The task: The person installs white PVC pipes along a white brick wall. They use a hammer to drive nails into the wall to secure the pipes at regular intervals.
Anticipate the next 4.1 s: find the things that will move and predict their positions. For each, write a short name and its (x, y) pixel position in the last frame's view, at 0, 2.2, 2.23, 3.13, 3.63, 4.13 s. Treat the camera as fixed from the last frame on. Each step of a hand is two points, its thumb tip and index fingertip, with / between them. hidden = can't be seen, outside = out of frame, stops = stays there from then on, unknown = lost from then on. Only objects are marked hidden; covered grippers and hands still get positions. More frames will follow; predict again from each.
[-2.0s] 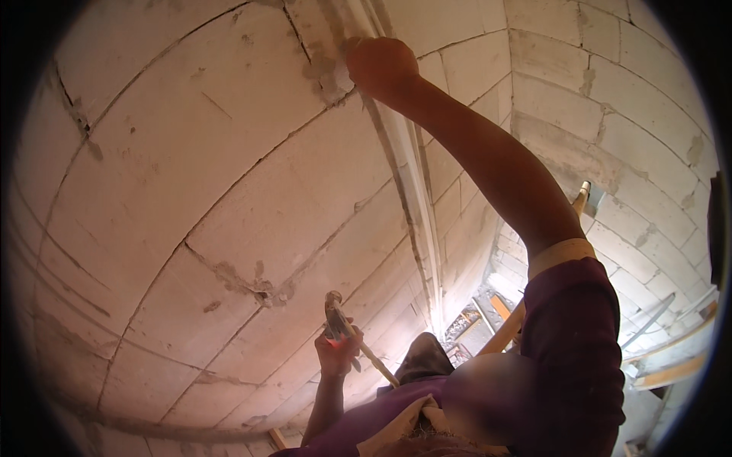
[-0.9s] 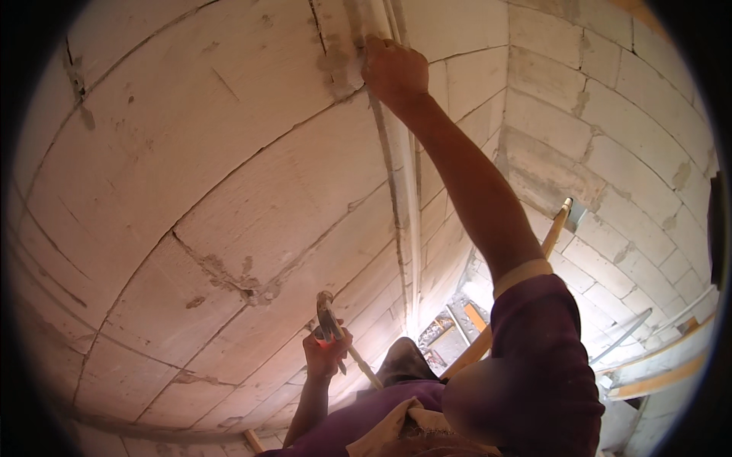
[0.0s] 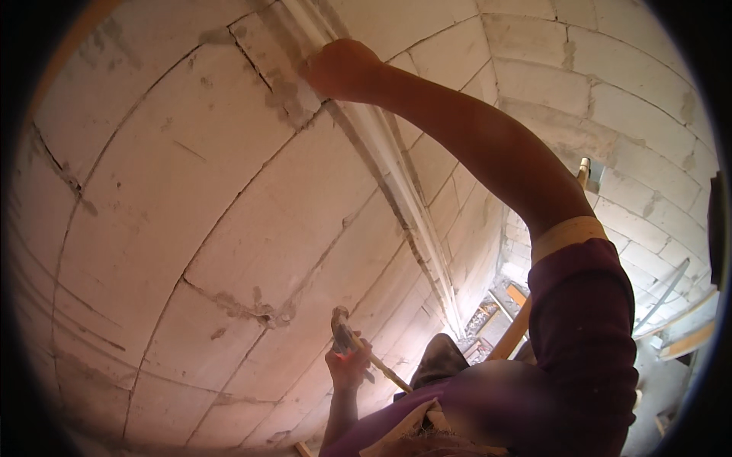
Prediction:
claw hammer with wooden handle: (357, 344) (345, 333) (345, 333) (342, 336) stops
chisel with orange grip: (344, 355) (333, 342) stops
left hand: (367, 347)/(357, 333) (348, 347)/(350, 330) (348, 347)/(350, 330) (345, 353)/(346, 337) stops
right hand: (332, 81)/(325, 71) (459, 293)/(447, 284) (466, 287)/(451, 276) (447, 265)/(444, 267) (412, 254)/(413, 245) (397, 226)/(396, 226)

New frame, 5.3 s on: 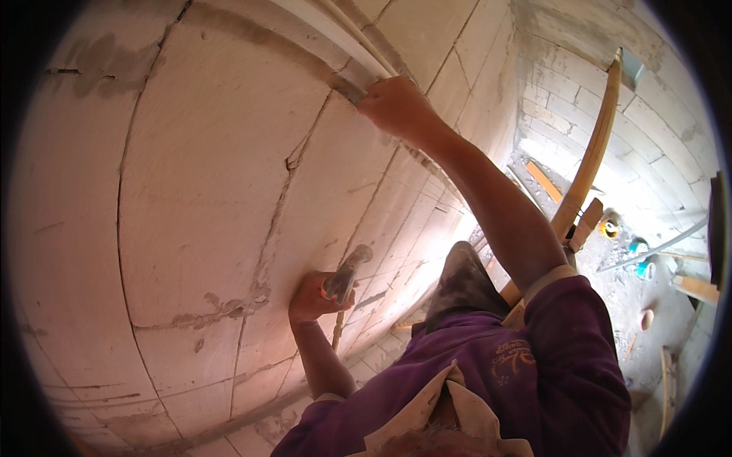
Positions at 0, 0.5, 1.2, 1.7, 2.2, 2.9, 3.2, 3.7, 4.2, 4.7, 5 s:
left hand: (351, 305)/(354, 286) (351, 309)/(355, 287) (352, 308)/(355, 287) (351, 302)/(354, 283) (351, 305)/(354, 285) (353, 305)/(355, 285) (353, 311)/(355, 288) (349, 312)/(350, 290) (345, 318)/(347, 296) stops
right hand: (363, 106)/(367, 112) (365, 110)/(371, 111) (374, 103)/(373, 102) (366, 100)/(359, 90) (388, 110)/(363, 99) (374, 99)/(381, 103) (373, 97)/(379, 103) (408, 162)/(407, 154) (450, 176)/(449, 180) (451, 205)/(453, 212) (449, 192)/(450, 198)

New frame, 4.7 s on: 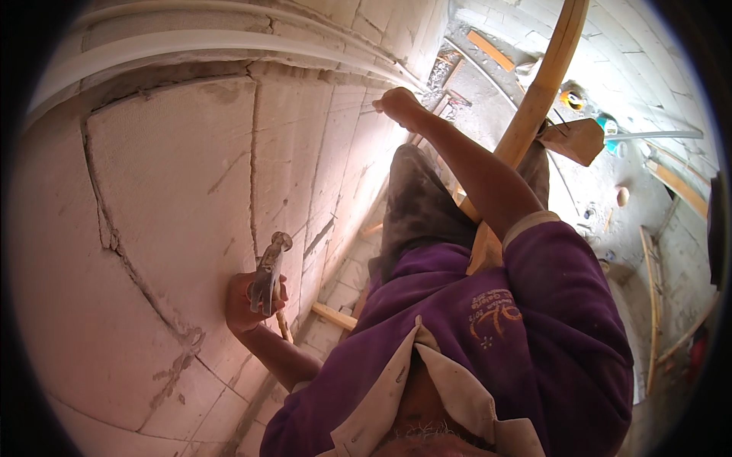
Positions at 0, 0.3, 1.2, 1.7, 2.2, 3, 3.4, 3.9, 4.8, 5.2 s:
claw hammer with wooden handle: (272, 282) (272, 284) (273, 279) (276, 278) (279, 273) (286, 253) (267, 260) (269, 262) (260, 261) (258, 259)
chisel with orange grip: hidden hidden hidden (261, 294) (266, 287) (273, 261) (253, 271) (255, 269) (247, 277) (246, 276)
left hand: (284, 309)/(279, 281) (284, 308)/(280, 281) (285, 305)/(281, 277) (289, 302)/(285, 276) (291, 296)/(287, 273) (290, 268)/(284, 250) (279, 276)/(273, 253) (279, 272)/(272, 248) (271, 277)/(263, 251) (267, 273)/(255, 243)
right hand: (379, 107)/(384, 114) (373, 93)/(376, 98) (341, 77)/(349, 84) (348, 78)/(348, 85) (351, 83)/(352, 87) (328, 73)/(329, 67) (473, 173)/(458, 153) (503, 187)/(486, 158) (540, 189)/(533, 177) (562, 197)/(554, 188)

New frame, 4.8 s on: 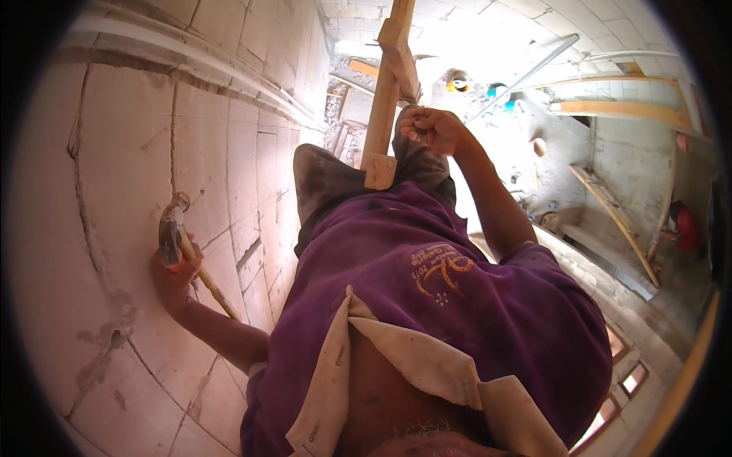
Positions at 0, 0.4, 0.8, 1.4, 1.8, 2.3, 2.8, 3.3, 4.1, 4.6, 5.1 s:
claw hammer with wooden handle: (185, 247) (184, 249) (184, 247) (191, 251) (192, 254) (195, 255) (195, 254) (196, 251) (209, 81) (282, 48) (278, 49)
chisel with orange grip: (176, 266) (176, 268) (172, 268) (182, 272) hidden hidden hidden (183, 261) (174, 149) (165, 191) hidden
left hand: (197, 261)/(187, 238) (194, 260)/(180, 236) (195, 262)/(182, 237) (203, 265)/(194, 242) (205, 270)/(197, 247) (208, 272)/(198, 248) (207, 269)/(199, 246) (207, 258)/(196, 239) (192, 123)/(179, 122) (171, 185)/(158, 163) unknown
right hand: (417, 120)/(407, 114) (442, 119)/(433, 118) (435, 142)/(427, 134) (425, 132)/(417, 127) (350, 117)/(343, 116) (333, 87)/(341, 84) (365, 123)/(364, 116) (353, 122)/(352, 115) (238, 106)/(236, 99) (301, 73)/(302, 74) (296, 82)/(296, 74)

